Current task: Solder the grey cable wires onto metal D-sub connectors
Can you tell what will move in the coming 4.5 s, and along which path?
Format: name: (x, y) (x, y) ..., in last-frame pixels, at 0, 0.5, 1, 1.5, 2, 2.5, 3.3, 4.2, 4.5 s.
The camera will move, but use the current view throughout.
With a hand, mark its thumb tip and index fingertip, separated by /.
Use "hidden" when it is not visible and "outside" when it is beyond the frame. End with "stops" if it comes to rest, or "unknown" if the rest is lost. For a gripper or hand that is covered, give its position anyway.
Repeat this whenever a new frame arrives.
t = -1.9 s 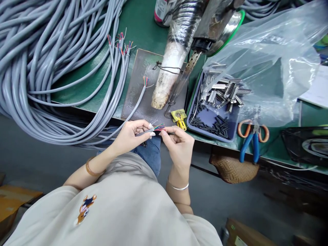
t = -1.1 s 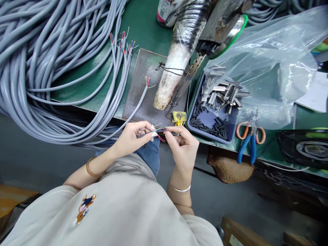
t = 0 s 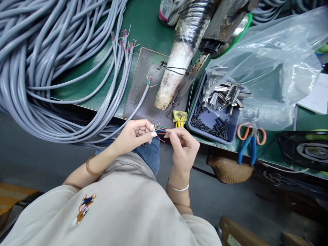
thin solder wire: hidden hidden hidden (185, 120) (183, 121) (190, 115) (189, 116) (199, 83) (195, 82)
left hand: (163, 137)/(153, 134) (164, 140)/(152, 136) (162, 135)/(154, 133) (152, 130)/(146, 130) (151, 132)/(145, 131) (162, 138)/(155, 136) (165, 135)/(152, 134) (163, 131)/(153, 129) (166, 137)/(156, 133)
right hand: (167, 132)/(162, 133) (160, 133)/(159, 135) (161, 133)/(158, 138) (156, 140)/(154, 131) (154, 142)/(148, 134) (161, 135)/(160, 139) (164, 136)/(159, 129) (232, 111)/(229, 113) (220, 114)/(222, 117)

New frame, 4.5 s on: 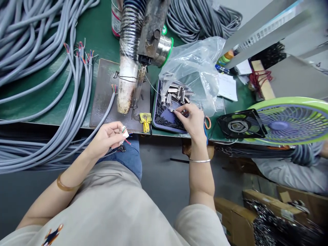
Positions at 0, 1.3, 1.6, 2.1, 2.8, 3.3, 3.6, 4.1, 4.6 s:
grey cable with coloured wire ends: (119, 135) (119, 130) (119, 127) stops
metal D-sub connector: (173, 111) (140, 124) (135, 123) stops
thin solder wire: (153, 87) (142, 109) stops
left hand: (133, 138)/(124, 136) (135, 133)/(123, 132) (134, 129)/(125, 128) (131, 124)/(125, 126) (130, 125)/(126, 126) stops
right hand: (176, 111)/(178, 113) (143, 131)/(144, 132) (138, 129)/(139, 133) (137, 126)/(139, 129) stops

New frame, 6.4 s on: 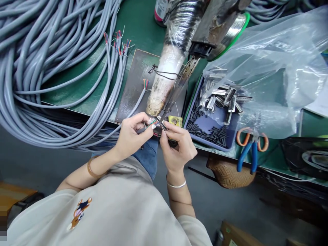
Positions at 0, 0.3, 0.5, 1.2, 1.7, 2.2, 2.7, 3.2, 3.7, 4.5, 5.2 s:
metal D-sub connector: (161, 124) (161, 126) (160, 125) (161, 123) (159, 124) (160, 123) (159, 124) (160, 132) (158, 132) (162, 123) (160, 124)
left hand: (155, 127)/(150, 130) (155, 127)/(151, 130) (156, 130)/(151, 131) (156, 128)/(152, 130) (158, 129)/(151, 130) (155, 127)/(152, 130) (157, 128)/(150, 131) (152, 139)/(148, 134) (150, 137)/(145, 133) (158, 126)/(154, 126) (158, 129)/(151, 128)
right hand: (161, 132)/(163, 135) (159, 133)/(161, 137) (160, 134)/(161, 138) (161, 131)/(162, 134) (161, 131)/(163, 135) (160, 128)/(162, 132) (158, 132)/(160, 137) (173, 139)/(173, 139) (159, 141)/(162, 144) (161, 130)/(163, 134) (161, 132)/(163, 136)

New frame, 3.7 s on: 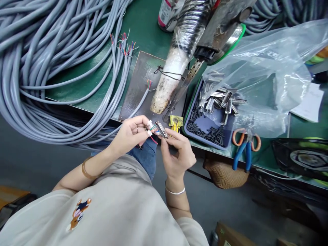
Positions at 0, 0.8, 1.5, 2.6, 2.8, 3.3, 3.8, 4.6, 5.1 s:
grey cable with coloured wire ends: (145, 129) (149, 124) (149, 126) (141, 135) (142, 135) (147, 132) (148, 128) stops
metal D-sub connector: (161, 130) (166, 121) (164, 122) (157, 131) (157, 131) (161, 126) (162, 123) stops
thin solder wire: hidden hidden hidden hidden hidden (175, 114) (179, 108) stops
left hand: (154, 134)/(150, 130) (162, 124)/(158, 124) (161, 127)/(155, 125) (144, 141)/(144, 137) (147, 141)/(145, 137) (161, 135)/(153, 134) (158, 128)/(155, 129) (157, 125)/(158, 128) (160, 127)/(155, 129)
right hand: (162, 138)/(165, 141) (164, 128)/(167, 131) (164, 130)/(166, 133) (158, 140)/(160, 144) (157, 140)/(159, 144) (164, 135)/(166, 135) (164, 133)/(166, 136) (165, 129)/(168, 132) (165, 130)/(167, 134)

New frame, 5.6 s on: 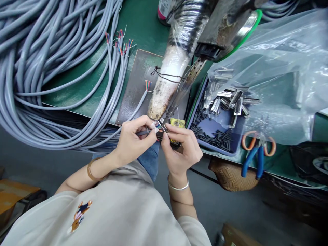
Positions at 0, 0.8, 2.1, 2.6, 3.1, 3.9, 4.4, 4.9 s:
grey cable with coloured wire ends: (147, 131) (146, 132) (146, 131) (147, 130) (146, 133) (146, 130) (146, 136) (145, 141)
metal D-sub connector: (163, 125) (164, 126) (161, 126) (163, 124) (164, 126) (164, 125) (161, 128) (163, 136)
thin solder wire: (178, 113) (179, 112) (178, 113) (177, 113) (189, 121) (180, 113) (179, 115) (181, 111)
left hand: (156, 131)/(152, 134) (157, 132)/(153, 134) (155, 130)/(151, 133) (156, 128)/(152, 132) (156, 131)/(152, 134) (156, 127)/(152, 131) (154, 133)/(155, 137) (155, 141)/(156, 144)
right hand: (163, 132)/(165, 136) (164, 135)/(166, 139) (162, 134)/(163, 138) (162, 131)/(163, 133) (167, 148)/(178, 149) (163, 133)/(165, 137) (164, 135)/(164, 140) (172, 138)/(172, 143)

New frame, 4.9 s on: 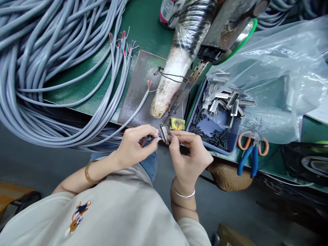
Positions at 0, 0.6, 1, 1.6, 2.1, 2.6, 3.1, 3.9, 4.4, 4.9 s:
grey cable with coloured wire ends: (147, 139) (140, 147) (140, 148) (141, 148) (140, 148) (140, 148) (141, 150) (142, 148) (140, 142) (140, 141)
metal D-sub connector: (165, 134) (163, 142) (164, 142) (166, 144) (164, 142) (164, 143) (163, 149) (162, 146) (159, 141) (158, 142)
thin solder wire: (182, 111) (178, 116) (180, 115) (179, 118) (176, 122) (178, 121) (176, 122) (176, 121) (175, 123) (192, 135)
left hand: (157, 139)/(158, 142) (157, 151)/(155, 141) (149, 154)/(153, 138) (151, 151)/(150, 143) (148, 152)/(152, 154) (152, 152)/(151, 152) (153, 155)/(155, 158) (155, 150)/(151, 152) (157, 145)/(147, 143) (155, 146)/(147, 143)
right hand: (173, 137)/(173, 141) (163, 141)/(167, 147) (164, 140)/(167, 147) (170, 146)/(175, 152) (166, 151)/(171, 154) (165, 150)/(170, 152) (165, 141)/(168, 146) (165, 139)/(167, 145) (164, 140)/(165, 143) (163, 168)/(169, 158)

